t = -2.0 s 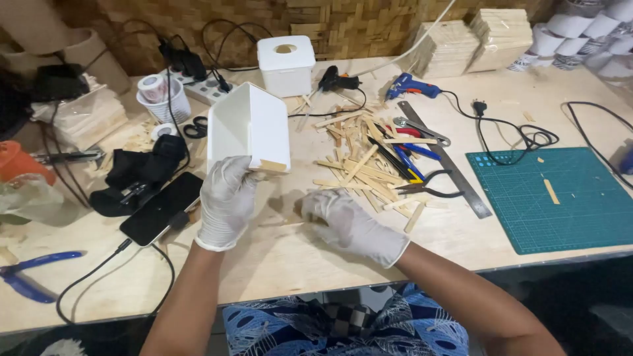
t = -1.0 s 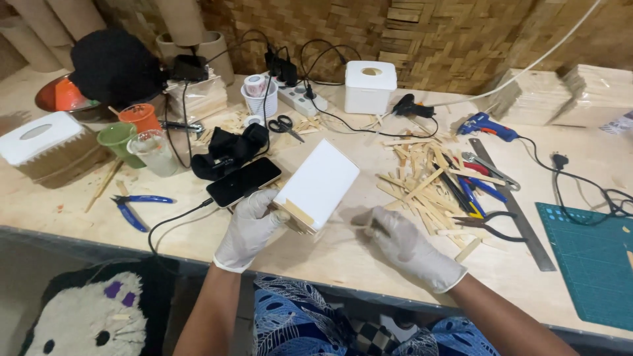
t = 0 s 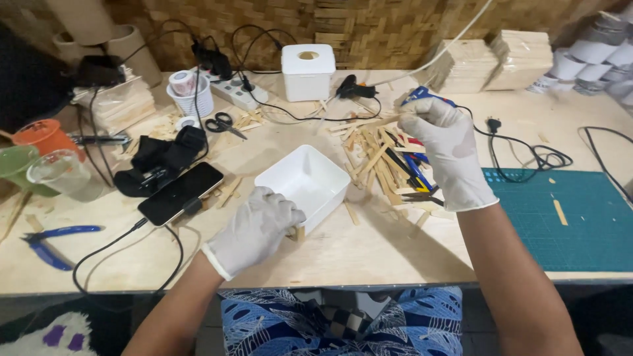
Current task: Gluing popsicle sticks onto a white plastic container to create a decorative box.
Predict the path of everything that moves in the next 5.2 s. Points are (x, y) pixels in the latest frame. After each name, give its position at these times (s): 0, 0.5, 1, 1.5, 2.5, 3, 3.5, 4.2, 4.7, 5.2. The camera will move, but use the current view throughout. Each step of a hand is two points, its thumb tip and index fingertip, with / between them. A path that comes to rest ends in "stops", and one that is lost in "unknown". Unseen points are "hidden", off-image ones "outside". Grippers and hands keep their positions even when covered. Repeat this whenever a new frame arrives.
wooden popsicle stick: (392, 120) (362, 177) (417, 149) (414, 148) (428, 141) (424, 145) (421, 146) (417, 147) (425, 146) (430, 142)
wooden popsicle stick: hidden hidden hidden hidden hidden hidden (405, 186) (391, 169) (386, 164) (393, 163)
black and yellow utility knife: (405, 170) (405, 170) (405, 170) (405, 170) (423, 163) (416, 164) (408, 164) (411, 164) (430, 153) hidden
left hand: (291, 230)/(293, 225) (349, 197)/(348, 187) (353, 222)/(350, 219) (393, 201)/(404, 191) (394, 193)/(391, 190) (405, 192)/(398, 195) (395, 196)/(391, 202) (389, 181)/(386, 178) (383, 181)/(383, 176) (388, 179)/(387, 171)
right hand: (400, 118)/(404, 108) (370, 165)/(366, 157) (426, 155)/(424, 153) (419, 165)/(423, 157) (445, 161)/(442, 157) (433, 180)/(432, 180) (439, 167)/(437, 176) (424, 179)/(428, 170) (433, 164)/(437, 158) (408, 168)/(409, 161)

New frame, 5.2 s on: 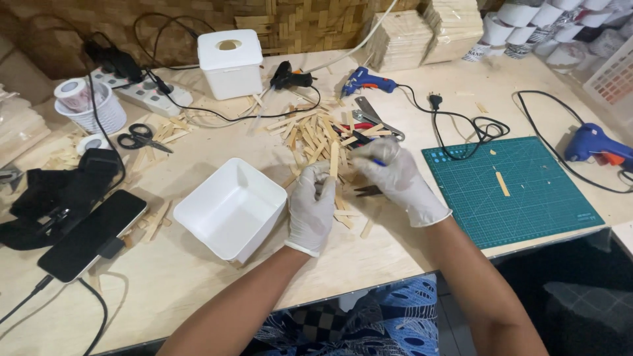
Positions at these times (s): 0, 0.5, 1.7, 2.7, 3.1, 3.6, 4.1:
white plastic container: (230, 211) (230, 211) (193, 181) (199, 234) (207, 212) (256, 193) (261, 202)
wooden popsicle stick: (334, 160) (352, 133) (344, 146) hidden hidden hidden hidden
left hand: (331, 178)/(329, 169) (352, 275)/(356, 258) (200, 220)/(202, 212) (208, 275)/(195, 258) (234, 250)/(225, 249) (286, 232)/(276, 224) (273, 169)/(274, 151)
right hand: (351, 163)/(352, 154) (349, 145)/(352, 149) (353, 155)/(350, 151) (326, 163)/(330, 149) (298, 174)/(323, 167) (295, 139)/(295, 144) (293, 134)/(296, 131)

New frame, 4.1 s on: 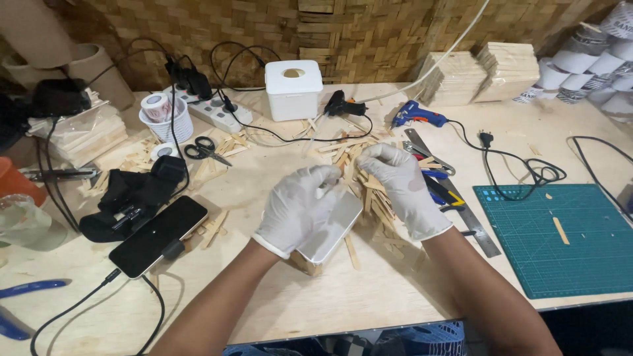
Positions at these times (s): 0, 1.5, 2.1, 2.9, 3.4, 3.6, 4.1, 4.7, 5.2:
black hot glue gun: (343, 105) (354, 75) (376, 103) (338, 140) (340, 142) (340, 142) (336, 143) stops
wooden popsicle stick: (348, 172) (262, 131) (284, 136) (296, 141) stops
left hand: (337, 191)/(338, 174) (260, 152)/(265, 147) (286, 160)/(288, 157) (297, 170)/(296, 172) (300, 169)/(298, 170) (302, 166)/(298, 169) (301, 168)/(298, 172) stops
right hand: (355, 160)/(358, 157) (353, 94)/(363, 82) (381, 114)/(364, 119) (340, 148)/(344, 156) (341, 151)/(344, 158) (342, 152)/(344, 160) (332, 153)/(338, 165) (328, 151)/(340, 163) (331, 152)/(340, 169)

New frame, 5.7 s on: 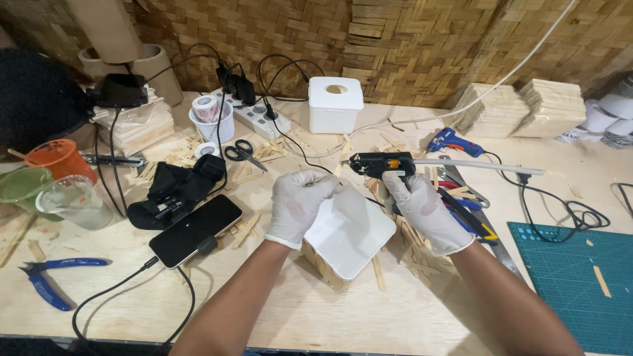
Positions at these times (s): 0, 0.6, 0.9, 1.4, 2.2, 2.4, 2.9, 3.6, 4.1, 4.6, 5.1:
white plastic container: (347, 234) (347, 234) (347, 234) (347, 234) (347, 234) (347, 234) (347, 234) (347, 234) (328, 231) (352, 223) (441, 180)
black hot glue gun: (382, 166) (379, 169) (373, 172) (402, 138) (383, 136) stops
wooden popsicle stick: (342, 161) (340, 164) (343, 165) (332, 155) (347, 153) (388, 158) (440, 163) (473, 165) (477, 158) (484, 153) (531, 148)
left hand: (342, 186)/(337, 186) (335, 187)/(333, 185) (334, 187)/(334, 186) (330, 181)/(328, 179) (343, 176)/(341, 171) (376, 179)/(374, 172) (431, 188)/(427, 183) (429, 176)/(429, 166) (351, 276)/(332, 240) (338, 250)/(344, 248) (419, 197)/(406, 198)
right hand: (376, 177)/(380, 193) (376, 178)/(383, 189) (371, 177)/(379, 174) (403, 152)/(408, 156) (387, 144)/(406, 130) (420, 149)/(407, 142) (426, 183)/(419, 174) (463, 173)/(450, 170) (472, 170)/(464, 166) (480, 165)/(472, 160) (526, 157)/(516, 154)

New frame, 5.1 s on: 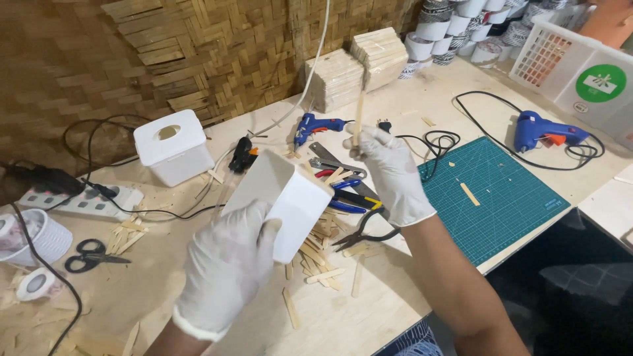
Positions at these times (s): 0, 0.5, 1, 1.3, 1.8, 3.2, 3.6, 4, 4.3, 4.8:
white plastic container: (279, 205) (264, 166) (275, 177) (269, 175) (272, 173) (266, 171) (268, 170) (267, 169) (269, 167) (262, 182)
wooden popsicle stick: (358, 120) (305, 195) (284, 195) (282, 197) (285, 199) (279, 204) (281, 205) (281, 205) (284, 207) (277, 219)
left hand: (276, 225)/(265, 231) (248, 167)/(256, 160) (262, 161)/(270, 155) (268, 182)/(279, 160) (277, 196)/(285, 157) (267, 197)/(274, 146) (273, 203)/(275, 145) (275, 203)/(277, 145) (273, 208)/(279, 152) (256, 221)/(255, 159)
right hand: (358, 131)/(351, 129) (313, 188)/(316, 175) (305, 202)/(305, 186) (307, 200)/(302, 188) (302, 206)/(300, 189) (298, 220)/(296, 195) (297, 217)/(296, 196) (300, 213)/(299, 198) (302, 210)/(298, 198) (296, 205)/(304, 165)

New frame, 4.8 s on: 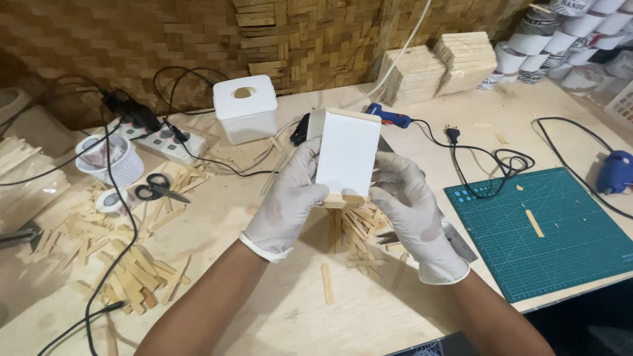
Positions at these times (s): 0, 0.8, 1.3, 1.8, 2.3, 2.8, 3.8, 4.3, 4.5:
white plastic container: (344, 158) (272, 193) (283, 203) (284, 210) (283, 214) (282, 213) (289, 208) (289, 206) (288, 203)
wooden popsicle stick: (343, 199) (276, 241) (283, 248) (290, 252) (289, 261) (291, 260) (295, 261) (293, 259) (292, 255)
left hand: (325, 195)/(337, 135) (264, 235)/(271, 183) (274, 235)/(273, 185) (279, 238)/(279, 189) (279, 237)/(291, 202) (280, 233)/(285, 199) (285, 236)/(294, 205) (286, 233)/(292, 201) (281, 228)/(284, 197)
right hand: (365, 189)/(379, 153) (292, 234)/(304, 177) (299, 244)/(317, 184) (293, 247)/(314, 185) (292, 258)/(313, 189) (293, 257)/(307, 189) (296, 261)/(316, 191) (300, 257)/(319, 186) (301, 252)/(318, 185)

